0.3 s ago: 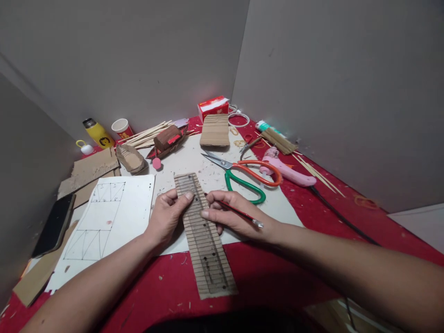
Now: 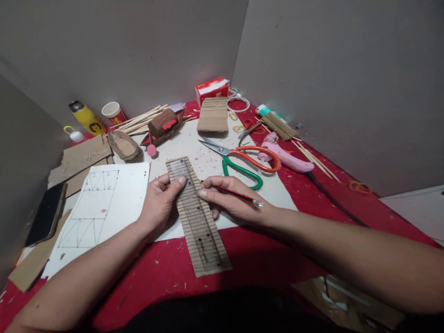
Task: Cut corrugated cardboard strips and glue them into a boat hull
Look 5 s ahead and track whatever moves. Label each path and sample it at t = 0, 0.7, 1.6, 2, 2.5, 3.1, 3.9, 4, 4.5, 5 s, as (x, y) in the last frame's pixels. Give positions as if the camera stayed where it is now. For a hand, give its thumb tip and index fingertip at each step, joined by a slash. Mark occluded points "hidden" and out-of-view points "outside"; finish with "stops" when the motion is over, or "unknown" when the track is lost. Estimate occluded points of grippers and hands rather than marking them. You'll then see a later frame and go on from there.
corrugated cardboard strip: (197, 215) (196, 212) (197, 205) (202, 187) (137, 148) (33, 142) hidden hidden hidden hidden
clear plastic ruler: (197, 215) (196, 212) (197, 205) (203, 187) (137, 146) (33, 142) hidden hidden hidden hidden
red pencil: (237, 195) (233, 201) (236, 199) (245, 188) (223, 189) (180, 223) stops
scissors with green and orange handles: (233, 156) (233, 156) (233, 156) (233, 156) (233, 156) (225, 161) (224, 252) hidden hidden hidden
left hand: (188, 178)/(190, 180) (185, 176)/(186, 175) (193, 182)/(195, 182) (210, 205)/(215, 188) (160, 161)/(158, 160) (71, 141)/(82, 140) unknown
right hand: (196, 194)/(201, 200) (196, 205)/(201, 205) (198, 200)/(202, 200) (205, 186)/(212, 182) (205, 186)/(197, 175) (242, 168)/(235, 162) (199, 233)/(189, 193) (174, 246)/(169, 201) (104, 264)/(127, 213) (91, 258)/(119, 215)

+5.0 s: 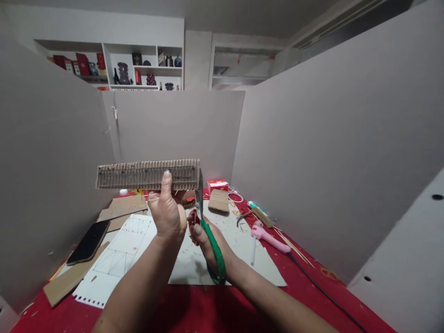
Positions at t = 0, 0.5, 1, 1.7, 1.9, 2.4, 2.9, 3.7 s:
corrugated cardboard strip: (149, 175) (152, 176) (154, 176) (161, 178) (164, 180) (171, 180) (159, 170) (142, 164)
clear plastic ruler: (149, 176) (152, 177) (154, 177) (161, 179) (164, 180) (171, 180) (159, 170) (141, 165)
scissors with green and orange handles: (201, 220) (200, 218) (201, 218) (209, 214) (212, 215) (227, 219) (234, 235) (215, 263)
left hand: (171, 170)/(166, 173) (175, 171)/(170, 174) (175, 171)/(173, 177) (184, 175)/(180, 179) (188, 175)/(182, 178) (186, 175)/(183, 179) (164, 166)/(164, 169) (142, 162)/(144, 161)
right hand: (193, 225)/(186, 226) (194, 222)/(191, 237) (196, 220)/(193, 239) (202, 214)/(199, 233) (204, 216)/(201, 232) (219, 216)/(214, 233) (227, 247)/(238, 249) (235, 278)/(223, 265)

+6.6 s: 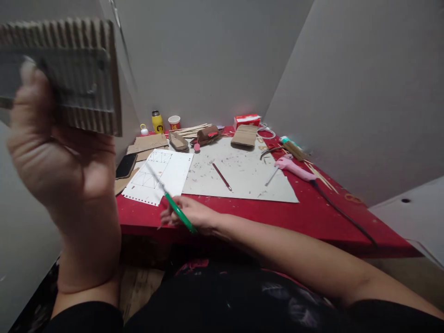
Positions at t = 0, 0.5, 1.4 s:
corrugated cardboard strip: (38, 76) (175, 134) (219, 145)
clear plastic ruler: (36, 78) (175, 134) (218, 145)
scissors with green and orange handles: (170, 199) (262, 145) (246, 155)
left hand: (49, 84)/(50, 61) (190, 138)/(189, 139) (219, 135)/(221, 141)
right hand: (173, 222)/(170, 209) (237, 155)/(238, 163) (227, 160)/(234, 162)

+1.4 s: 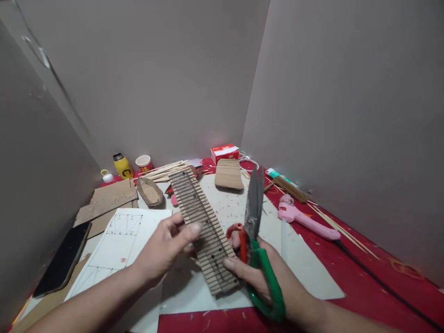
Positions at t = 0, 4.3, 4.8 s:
corrugated cardboard strip: (204, 228) (199, 244) (201, 260)
clear plastic ruler: (203, 228) (200, 243) (203, 260)
scissors with green and orange handles: (250, 242) (251, 227) (254, 226)
brown and red model boat: (171, 190) (171, 190) (187, 179)
left hand: (202, 222)/(205, 223) (204, 255)/(205, 253) (202, 287)/(208, 278)
right hand: (223, 260)/(233, 250) (244, 225)/(244, 228) (200, 166)/(202, 166)

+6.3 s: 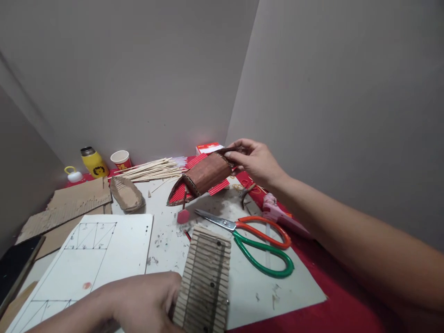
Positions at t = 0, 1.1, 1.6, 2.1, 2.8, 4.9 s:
corrugated cardboard strip: (203, 294) (200, 292) (199, 290) (198, 289) (196, 285) (180, 239)
clear plastic ruler: (205, 296) (202, 293) (201, 291) (200, 289) (199, 285) (180, 239)
scissors with green and orange handles: (239, 231) (239, 231) (239, 231) (239, 231) (239, 231) (218, 246)
brown and red model boat: (206, 176) (202, 179) (197, 176) (194, 185) (189, 191) (189, 193)
right hand: (224, 156)/(228, 153) (229, 169)/(225, 169) (226, 173)/(223, 174) (222, 184)/(215, 179) (217, 188)/(210, 183) (197, 263)/(200, 240)

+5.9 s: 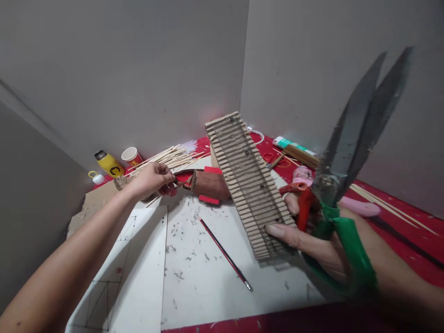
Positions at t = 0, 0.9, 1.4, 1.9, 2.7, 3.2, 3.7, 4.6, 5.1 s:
corrugated cardboard strip: (248, 188) (249, 189) (254, 190) (243, 213) (219, 267) (215, 267) (214, 251) (210, 284) (205, 266)
clear plastic ruler: (251, 188) (252, 189) (257, 189) (245, 212) (219, 263) (212, 263) (165, 242) (125, 285) (125, 285)
scissors with green and orange handles: (326, 205) (326, 208) (331, 203) (319, 228) (296, 274) (290, 255) (309, 242) (310, 269) (266, 231)
plain cardboard boat hull: (123, 183) (123, 183) (134, 192) (170, 245) (188, 290) stops
left hand: (179, 179)/(174, 182) (180, 182)/(177, 189) (142, 205)/(144, 201) (173, 286)/(185, 268) (221, 249)/(218, 258) (204, 245)/(206, 249) (147, 229)/(150, 222) (140, 241)/(141, 232) (159, 235)/(155, 241)
right hand: (266, 222)/(279, 212) (266, 222)/(277, 214) (272, 226)/(277, 223) unknown

